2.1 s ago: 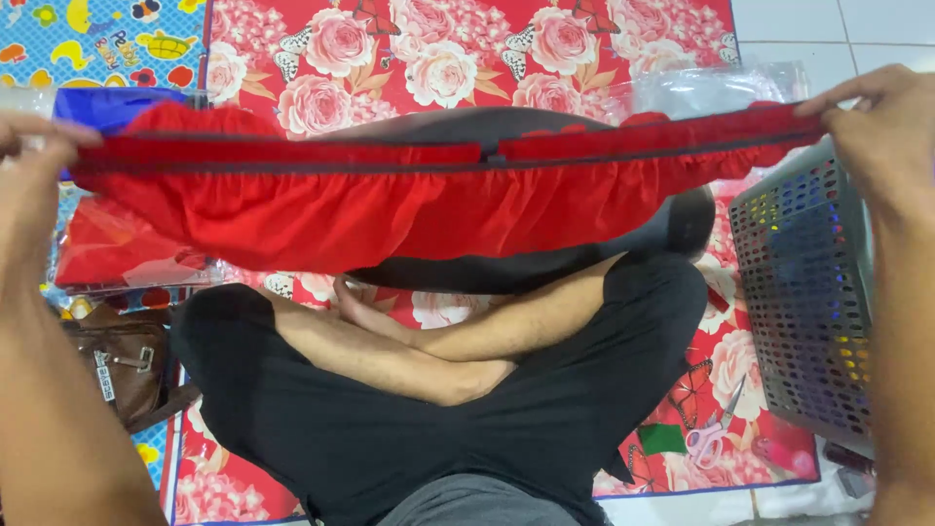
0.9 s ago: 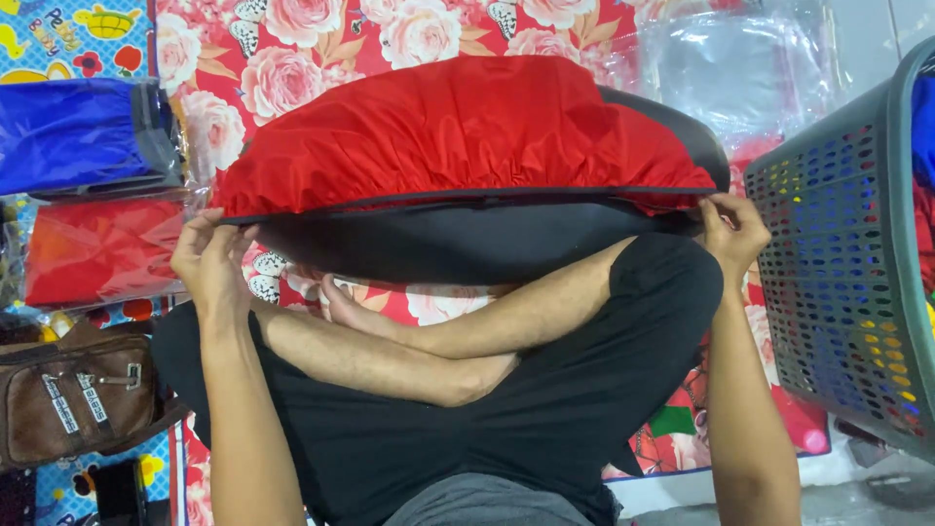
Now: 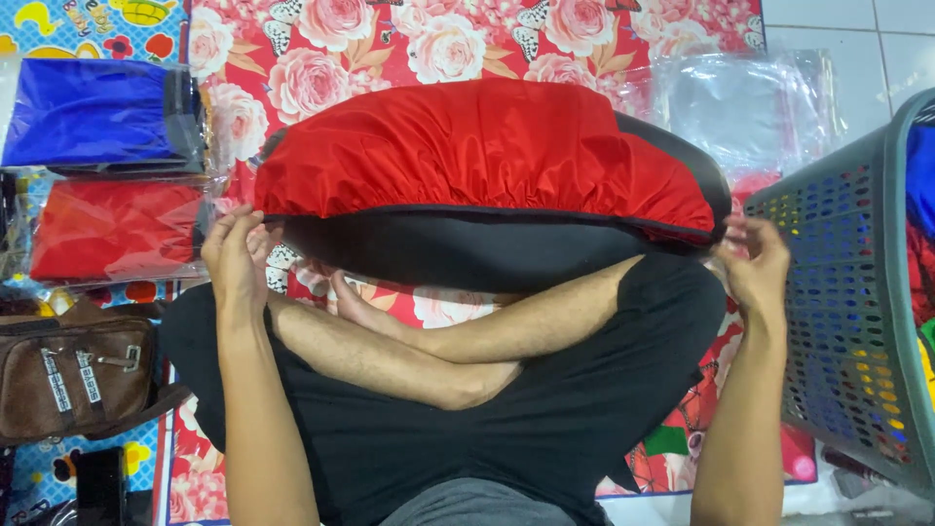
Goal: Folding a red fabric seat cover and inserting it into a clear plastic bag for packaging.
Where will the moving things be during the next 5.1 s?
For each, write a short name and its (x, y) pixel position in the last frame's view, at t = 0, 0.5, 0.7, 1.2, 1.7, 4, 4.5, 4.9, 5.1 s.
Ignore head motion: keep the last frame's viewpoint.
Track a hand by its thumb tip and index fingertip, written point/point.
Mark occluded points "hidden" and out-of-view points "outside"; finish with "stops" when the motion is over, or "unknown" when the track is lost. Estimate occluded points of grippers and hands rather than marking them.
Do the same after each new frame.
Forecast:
red fabric seat cover with black trim: (482, 150) (481, 153) (478, 152) (468, 152) (414, 159) (450, 145) (438, 156) (465, 159) (472, 163)
left hand: (258, 216)/(251, 211) (262, 212)/(254, 216) (262, 206)/(254, 210) (239, 201)/(226, 204) (115, 202)/(92, 212) unknown
right hand: (708, 242)/(728, 221) (500, 218)/(500, 207) (505, 212)/(504, 212) (497, 212)/(498, 212) (429, 223)/(440, 222) (717, 142)/(823, 13) (792, 135)/(765, 112) (791, 112)/(815, 80) (819, 88)/(831, 68)

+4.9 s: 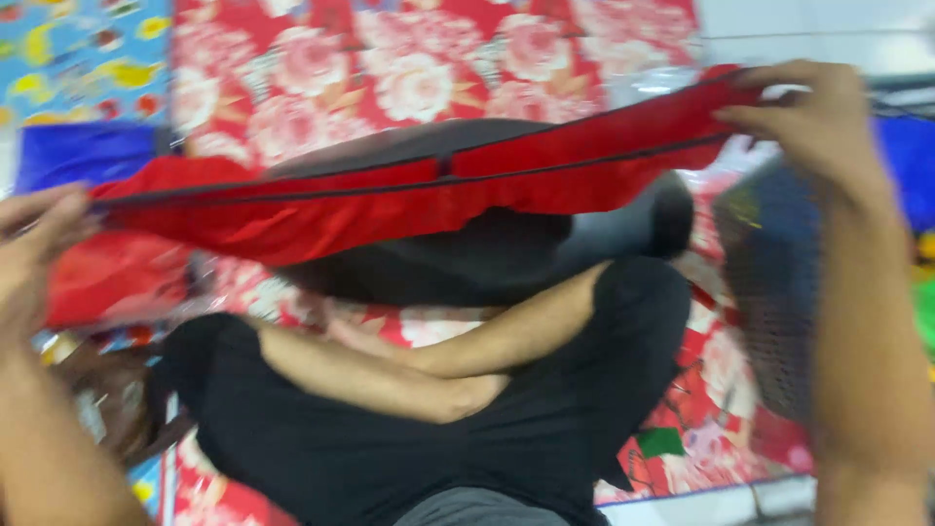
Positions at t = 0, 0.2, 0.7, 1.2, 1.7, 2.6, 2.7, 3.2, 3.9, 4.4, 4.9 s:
red fabric seat cover with black trim: (424, 190) (429, 193) (445, 185) (423, 160) (458, 55) (449, 177) (444, 179) (455, 173) (446, 175) (416, 176) (495, 195)
left hand: (81, 201)/(78, 192) (96, 212)/(84, 198) (82, 235)/(84, 209) (12, 136)/(5, 131) outside (238, 266)/(231, 255) (240, 268)/(234, 254) (235, 254)/(220, 253) (229, 252)/(210, 250) (159, 232)/(119, 242) (431, 80)/(418, 95)
right hand: (713, 121)/(730, 91) (738, 97)/(746, 79) unknown

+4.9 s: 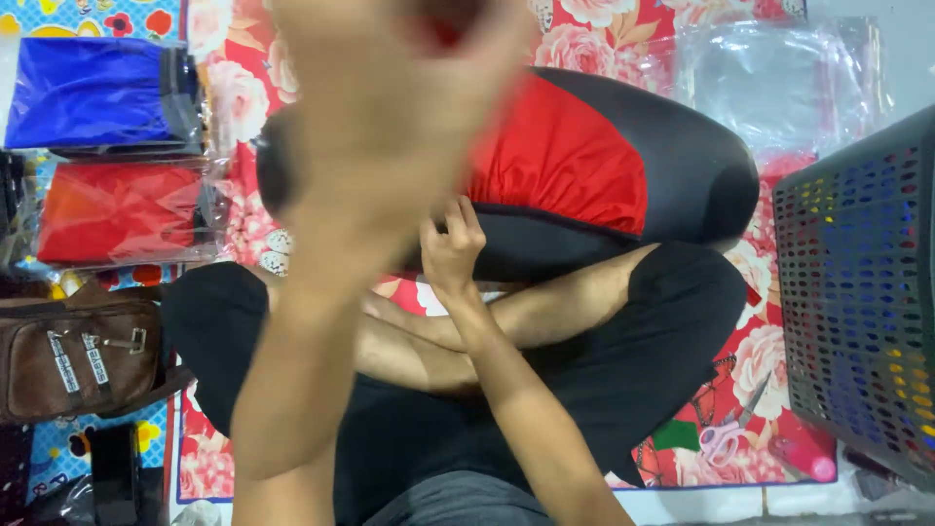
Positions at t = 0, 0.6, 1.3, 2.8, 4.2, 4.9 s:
red fabric seat cover with black trim: (548, 158) (548, 142) (543, 144) (510, 143) (477, 131) (478, 135)
left hand: outside/(479, 12) (718, 227)/(718, 236) (435, 200)/(440, 187) (396, 186)/(395, 183) (345, 129)/(345, 123) (349, 132)/(348, 125)
right hand: (441, 216)/(437, 211) (449, 194)/(461, 202) (448, 221)/(455, 214) (607, 254)/(619, 242) (553, 251)/(549, 248) (563, 260)/(552, 239)

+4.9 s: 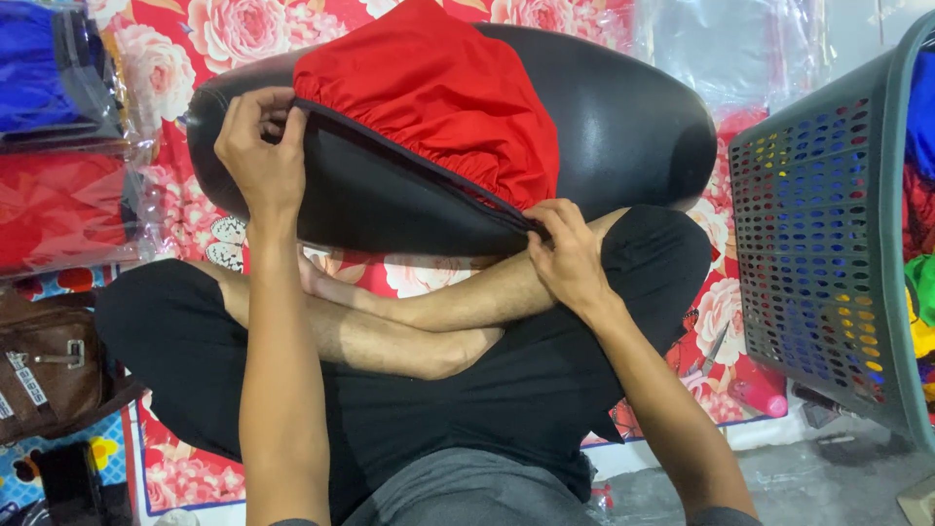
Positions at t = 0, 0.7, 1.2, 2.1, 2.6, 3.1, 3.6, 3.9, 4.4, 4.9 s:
red fabric seat cover with black trim: (438, 102) (434, 103) (436, 102) (620, 54) (530, 90) (597, 54) (595, 75) (512, 142) (515, 150) (513, 160)
left hand: (292, 105)/(290, 96) (285, 107)/(286, 96) (289, 107)/(289, 95) outside outside outside outside (408, 54)/(430, 45) (427, 309)/(462, 268) (450, 279)/(457, 272)
right hand: (535, 231)/(524, 211) (516, 234)/(517, 232) (531, 239)/(517, 225) (855, 80)/(883, 56) (787, 161)/(797, 130) (876, 45)/(878, 33) (595, 271)/(594, 270) (465, 303)/(463, 313) (457, 299)/(462, 296) (447, 302)/(449, 289)

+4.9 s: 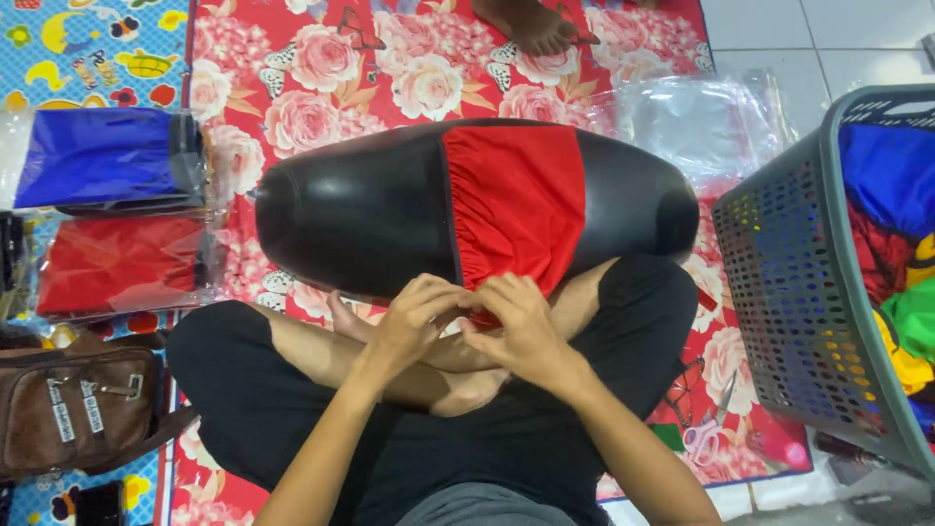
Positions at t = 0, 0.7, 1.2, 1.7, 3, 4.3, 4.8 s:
red fabric seat cover with black trim: (514, 207) (518, 210) (514, 195) (513, 188) (513, 187) (516, 200) (521, 203)
left hand: (465, 307)/(471, 300) (460, 316)/(472, 303) (472, 215)/(460, 223) (480, 170)/(476, 187) (486, 182)/(480, 177) (474, 229)/(462, 225) (496, 155)/(469, 183)
right hand: (463, 322)/(464, 309) (467, 262)/(444, 237) (555, 163)/(522, 180) (530, 199)/(529, 207) (542, 223)/(545, 202) (544, 268)/(550, 252) (563, 189)/(561, 192)

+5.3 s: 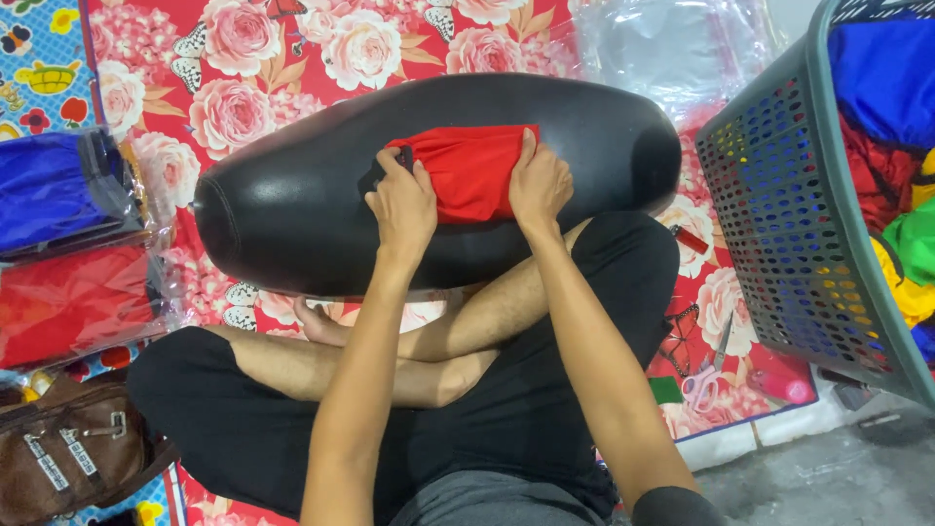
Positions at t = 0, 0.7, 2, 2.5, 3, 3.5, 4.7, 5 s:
red fabric seat cover with black trim: (467, 172) (470, 171) (477, 170) (472, 173) (463, 173) (464, 174) (440, 144) (439, 154)
left hand: (414, 166)/(399, 155) (411, 165)/(407, 141) (417, 157)/(406, 154) (412, 158)/(403, 153) (415, 164)/(388, 138) (416, 180)/(385, 157) (485, 206)/(488, 204) (470, 245)/(471, 218)
right hand: (530, 132)/(526, 167) (533, 136)/(533, 156) (432, 189)/(431, 146) (488, 159)/(496, 124) unknown

